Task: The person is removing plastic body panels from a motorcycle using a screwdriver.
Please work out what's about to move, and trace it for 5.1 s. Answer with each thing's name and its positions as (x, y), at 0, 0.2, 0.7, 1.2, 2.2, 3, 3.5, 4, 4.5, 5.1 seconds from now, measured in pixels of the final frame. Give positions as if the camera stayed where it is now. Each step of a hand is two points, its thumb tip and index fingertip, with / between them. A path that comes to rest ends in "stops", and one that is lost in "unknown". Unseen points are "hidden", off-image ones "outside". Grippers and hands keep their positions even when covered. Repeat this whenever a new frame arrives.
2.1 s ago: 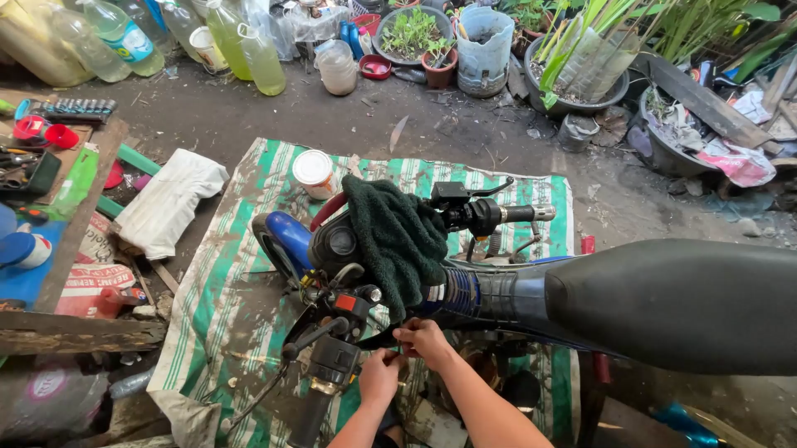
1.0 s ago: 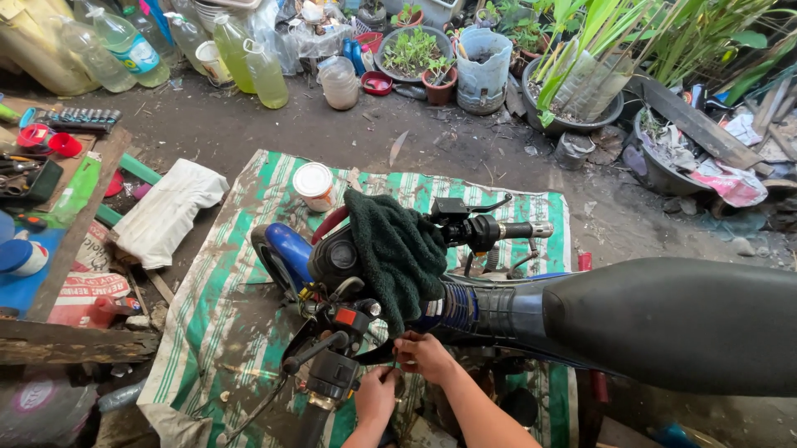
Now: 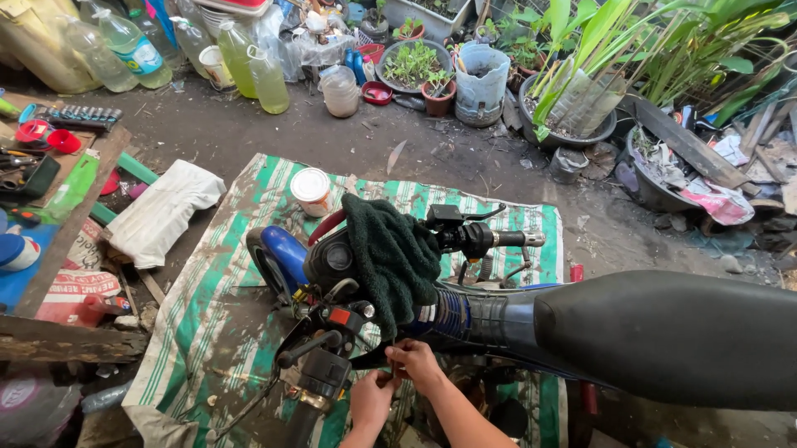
dark metal hex key: (394, 366) (393, 362) (392, 371) (387, 366) (403, 403) (446, 367) (441, 369) (443, 368) (445, 368) (430, 363)
left hand: (399, 376)/(396, 382) (392, 373)/(400, 384) (391, 381)/(392, 393) (393, 377)/(389, 378) (402, 367)/(403, 369) (429, 358)/(433, 356) (428, 358)/(430, 357) (425, 358)/(429, 357) (426, 357)/(430, 357) (418, 367)/(420, 369)
right hand: (387, 346)/(391, 355) (391, 345)/(386, 350) (393, 352)/(386, 353) (385, 351)/(385, 349) (401, 415)/(405, 413) (463, 362)/(466, 365) (457, 368)/(459, 371) (464, 365)/(457, 368) (470, 368)/(461, 366) (430, 376)/(429, 360)

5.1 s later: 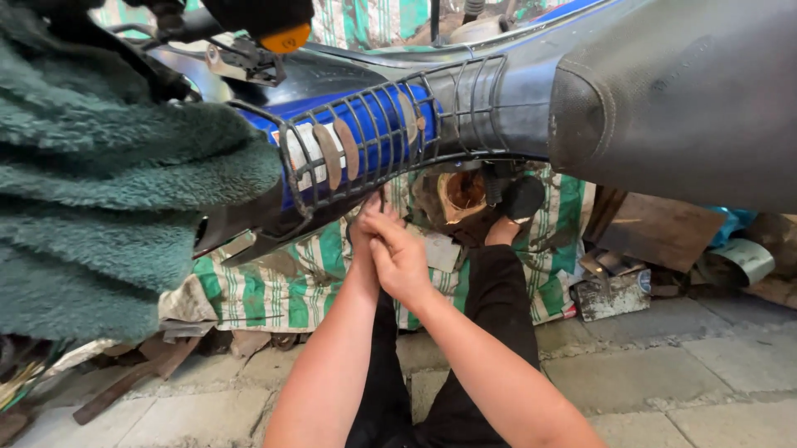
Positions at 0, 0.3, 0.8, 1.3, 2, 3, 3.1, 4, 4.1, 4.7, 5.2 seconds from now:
dark metal hex key: (382, 203) (363, 216) (382, 234) (387, 205) (385, 204) (384, 222) (385, 221) (389, 215) stops
left hand: (374, 200)/(381, 198) (376, 203)/(383, 209) (387, 250)/(382, 270) (395, 231)/(398, 247) (392, 228)/(397, 244) (389, 238)/(380, 241) (391, 239)/(381, 242) (385, 231)/(377, 233) (394, 234)/(387, 237) (393, 232)/(389, 235) (395, 226)/(394, 232)
right hand: (370, 241)/(361, 221) (349, 243)/(340, 221) (390, 227)/(384, 214) (379, 215)/(373, 210) (375, 209)/(366, 206) (377, 202)/(381, 198) (379, 204)/(380, 200) (377, 208)/(387, 200) (376, 209)/(388, 203) (379, 206)/(384, 201) (383, 207)/(386, 199)

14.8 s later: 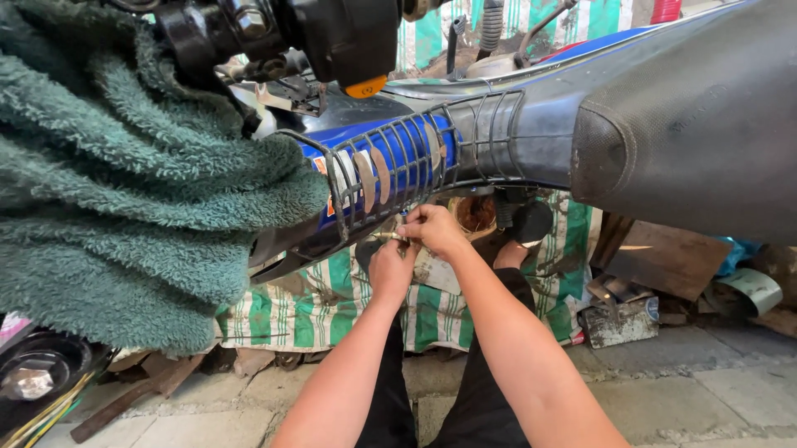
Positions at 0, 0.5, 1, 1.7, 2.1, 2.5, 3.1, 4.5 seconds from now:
dark metal hex key: (405, 230) (406, 228) (425, 280) (447, 291) (484, 261) (472, 283) (460, 169) (447, 152)
left hand: (414, 245)/(408, 252) (407, 240)/(412, 251) (392, 255)/(398, 251) (417, 258)/(422, 273) (444, 241)/(452, 259) (453, 236)/(460, 256) (459, 276)/(456, 286) (452, 282)/(447, 291)
right hand: (397, 232)/(403, 222) (404, 213)/(403, 212) (411, 254)/(408, 253) (459, 288)/(456, 302) (529, 254)/(513, 248) (481, 289)/(475, 283) (469, 180)/(460, 166) (454, 165)/(451, 151)

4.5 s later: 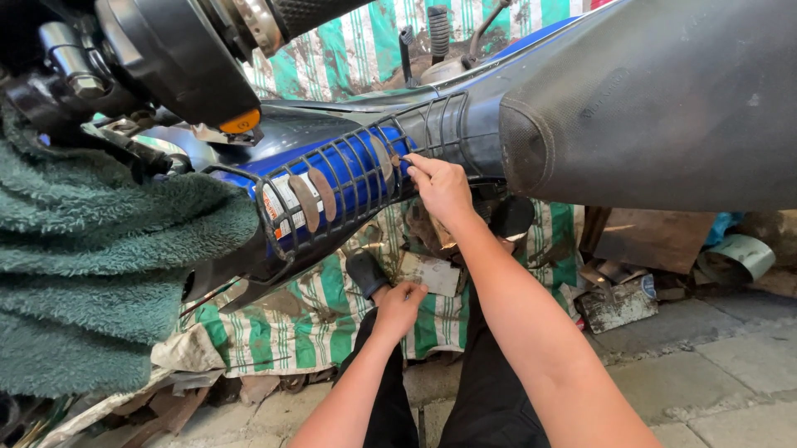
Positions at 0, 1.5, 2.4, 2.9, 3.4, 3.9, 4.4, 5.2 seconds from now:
dark metal hex key: (403, 158) (409, 172) (411, 172) (417, 163) (422, 164) (416, 155) (427, 149) (419, 157)
left hand: (426, 285)/(425, 293) (416, 264)/(422, 271) (408, 277)/(412, 280) (412, 283)/(410, 286) (394, 284)/(394, 290) (385, 284)/(397, 292) (406, 268)/(416, 271) (444, 214)/(445, 218)
right hand: (411, 170)/(407, 157) (415, 191)/(408, 206) (406, 197)/(411, 201) (431, 187)/(437, 181) (448, 179)/(450, 182) (432, 162)/(434, 166) (463, 139)/(454, 138) (455, 141)/(450, 139)

